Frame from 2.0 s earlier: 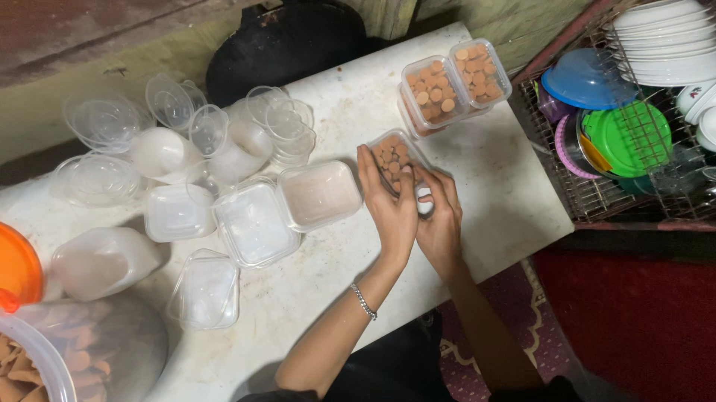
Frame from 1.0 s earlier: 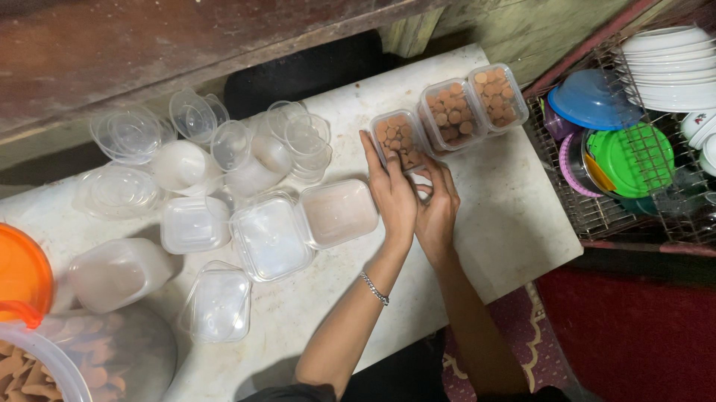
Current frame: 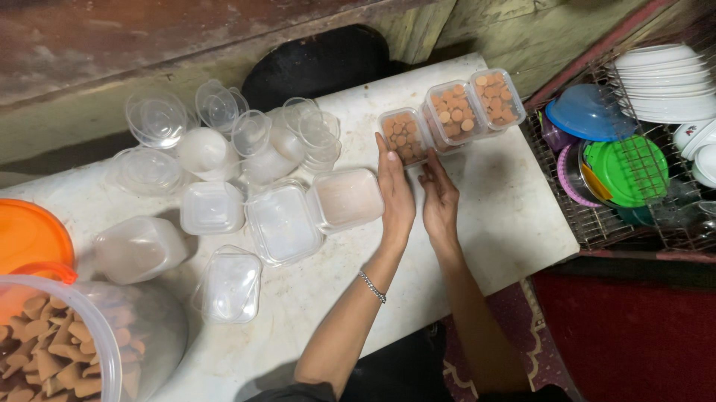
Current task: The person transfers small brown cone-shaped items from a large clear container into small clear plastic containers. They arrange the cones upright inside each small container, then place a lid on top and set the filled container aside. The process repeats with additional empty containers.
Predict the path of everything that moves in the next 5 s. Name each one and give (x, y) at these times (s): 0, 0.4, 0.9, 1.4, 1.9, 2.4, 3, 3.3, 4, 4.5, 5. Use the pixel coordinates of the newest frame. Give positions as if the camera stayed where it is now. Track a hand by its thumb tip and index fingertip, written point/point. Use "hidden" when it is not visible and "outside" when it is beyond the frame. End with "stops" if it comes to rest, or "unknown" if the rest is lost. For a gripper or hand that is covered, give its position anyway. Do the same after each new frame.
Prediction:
small open clear rectangular container: (348, 198) (348, 198) (348, 198) (348, 198) (346, 194) (300, 258) (288, 322) (293, 326) (273, 341) stops
left hand: (389, 150)/(376, 132) (418, 216)/(393, 177) (323, 327)/(330, 310) (289, 256)/(272, 226) (339, 234)/(314, 170) (288, 310)/(237, 243) (276, 367)/(245, 309) (279, 363)/(255, 312) outside outside (44, 355)/(23, 365)
right hand: (428, 178)/(433, 150) (434, 205)/(441, 178) (391, 261)/(383, 255) (383, 204)/(388, 187) (358, 188)/(355, 169) (324, 252)/(315, 216) (309, 350)/(288, 287) (312, 352)/(297, 291) (251, 358)/(216, 317) outside (67, 364)/(70, 353)

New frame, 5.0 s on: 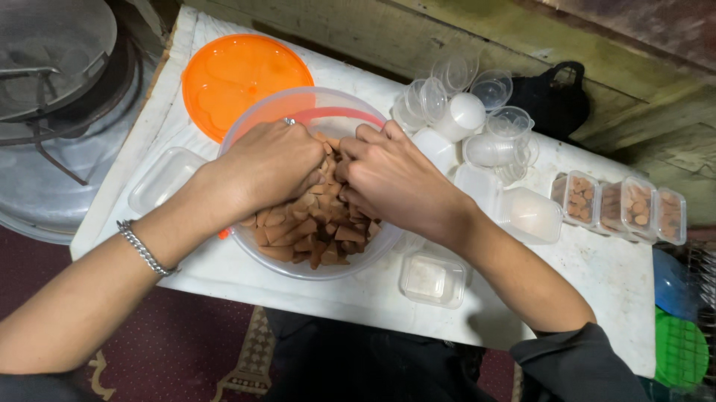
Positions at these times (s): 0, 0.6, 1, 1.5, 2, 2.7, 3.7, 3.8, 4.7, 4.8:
small brown cone: hidden hidden (351, 187) (464, 298) hidden hidden (415, 260) stops
small brown cone: hidden hidden (391, 220) (489, 254) (446, 264) hidden (422, 262) stops
left hand: (320, 175)/(296, 172) (305, 191)/(301, 181) (358, 203)/(370, 161) (466, 314)/(471, 298) (425, 264)/(428, 260) (417, 266)/(432, 254) (451, 339)/(448, 323) (427, 343)/(420, 318) (289, 170)/(275, 174) (288, 168)/(275, 176)
right hand: (349, 192)/(358, 186) (350, 196)/(355, 185) (409, 214)/(414, 210) (503, 264)/(507, 247) (460, 275)/(453, 265) (434, 270)/(432, 268) (452, 257)/(452, 248) (454, 242)/(454, 232) (334, 185)/(336, 175) (341, 182)/(340, 170)

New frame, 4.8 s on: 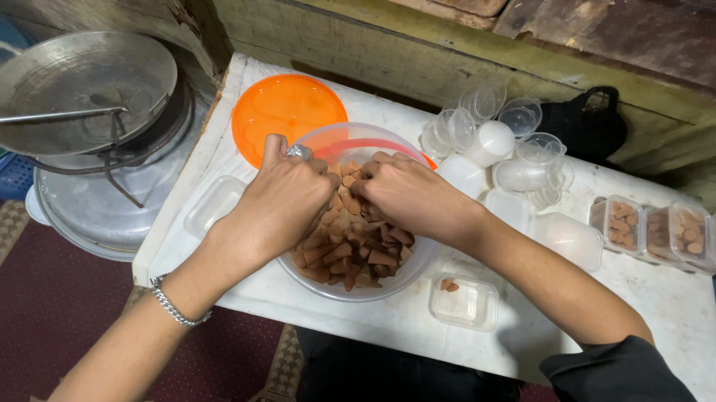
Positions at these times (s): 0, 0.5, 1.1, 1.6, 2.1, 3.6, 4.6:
small brown cone: hidden hidden hidden (358, 202) (462, 272) hidden (439, 294)
small brown cone: hidden (393, 195) (429, 196) (448, 211) (497, 252) hidden (450, 295)
left hand: (325, 195)/(313, 202) (339, 201)/(325, 197) (358, 207)/(350, 198) (347, 214)/(344, 201) (474, 285)/(472, 269) (448, 302)/(447, 298) (478, 358)/(474, 339)
right hand: (373, 207)/(373, 196) (406, 204)/(400, 199) (438, 202)/(430, 199) (460, 218)/(453, 213) (518, 264)/(519, 252) (465, 301)/(463, 300) (471, 307)/(470, 294)

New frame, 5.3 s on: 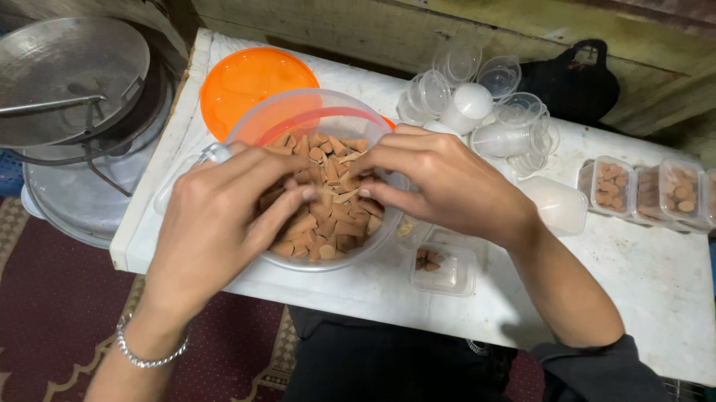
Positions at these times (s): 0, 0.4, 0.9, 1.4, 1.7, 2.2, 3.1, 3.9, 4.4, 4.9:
small brown cone: hidden hidden hidden hidden hidden hidden (436, 284) (414, 277) stops
small brown cone: hidden hidden hidden hidden hidden (387, 186) (462, 276) (442, 272) (445, 272) (439, 276)
left hand: (313, 194)/(309, 173) (294, 161)/(299, 164) (307, 172)/(308, 171) (306, 182)/(305, 163) (283, 192)/(278, 182) (257, 184)/(267, 177) (446, 285)/(445, 278) (424, 281)/(423, 278) (423, 280)/(426, 264) (430, 296)/(421, 244)
right hand: (359, 197)/(353, 179) (343, 177)/(351, 171) (341, 183)/(356, 178) (347, 180)/(344, 176) (344, 183)/(341, 181) (396, 191)/(389, 178) (469, 287)/(460, 276) (442, 274)/(444, 284) (449, 276)/(441, 282) (443, 282)/(443, 289)

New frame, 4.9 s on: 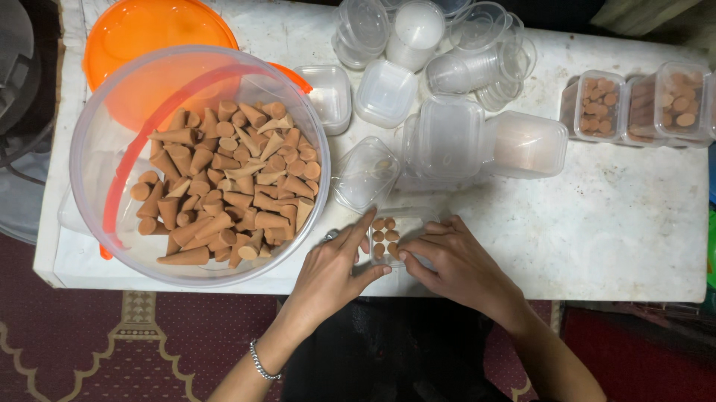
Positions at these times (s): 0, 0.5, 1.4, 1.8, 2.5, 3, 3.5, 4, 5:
small brown cone: hidden hidden hidden hidden hidden hidden hidden (255, 190) (399, 281)
small brown cone: hidden hidden hidden hidden hidden hidden (259, 192) (355, 239) (407, 228)
left hand: (387, 271)/(374, 215) (385, 272)/(371, 213) (162, 288)/(151, 221) (176, 168)/(181, 175) (222, 156)/(219, 149) (234, 156)/(224, 150) (223, 144)/(216, 146) (235, 210)/(236, 201) (374, 297)/(377, 290)
right hand: (402, 253)/(404, 259) (404, 256)/(399, 259) (285, 167)/(271, 164) (290, 119)/(283, 146) (320, 157)/(277, 129) (268, 153)/(276, 146) (287, 181)/(277, 188) (385, 240)/(376, 231) (413, 234)/(403, 225)

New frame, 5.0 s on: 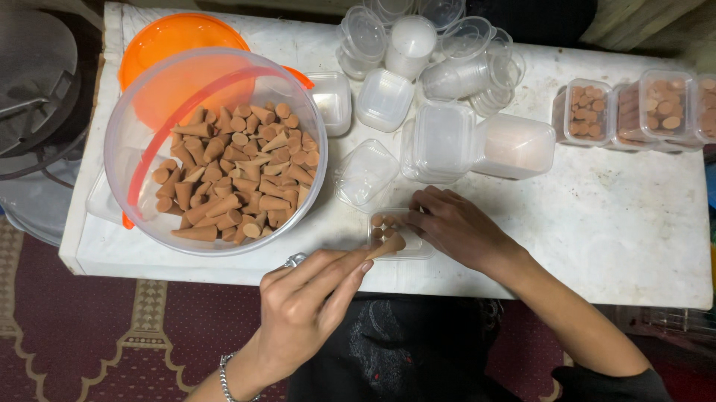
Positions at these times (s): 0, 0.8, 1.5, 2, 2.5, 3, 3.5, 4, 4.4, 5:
small brown cone: (386, 247) (397, 220) (398, 220) (396, 221) (395, 231) stops
left hand: (363, 263)/(366, 256) (394, 235)/(400, 234) (388, 238)/(393, 238) (387, 235)/(395, 232) (386, 240)/(390, 226) (353, 279)/(349, 272) (172, 184)/(161, 188) (153, 152)/(152, 138) (167, 177)/(158, 194) (179, 167)/(169, 182)
right hand: (409, 226)/(399, 218) (425, 231)/(427, 228) (409, 236)/(414, 236) (410, 236)/(413, 243) (409, 233)/(413, 239) (418, 210)/(427, 202) (329, 155)/(336, 149) (285, 132)/(284, 145) (297, 133)/(283, 144) (251, 132)/(260, 137)

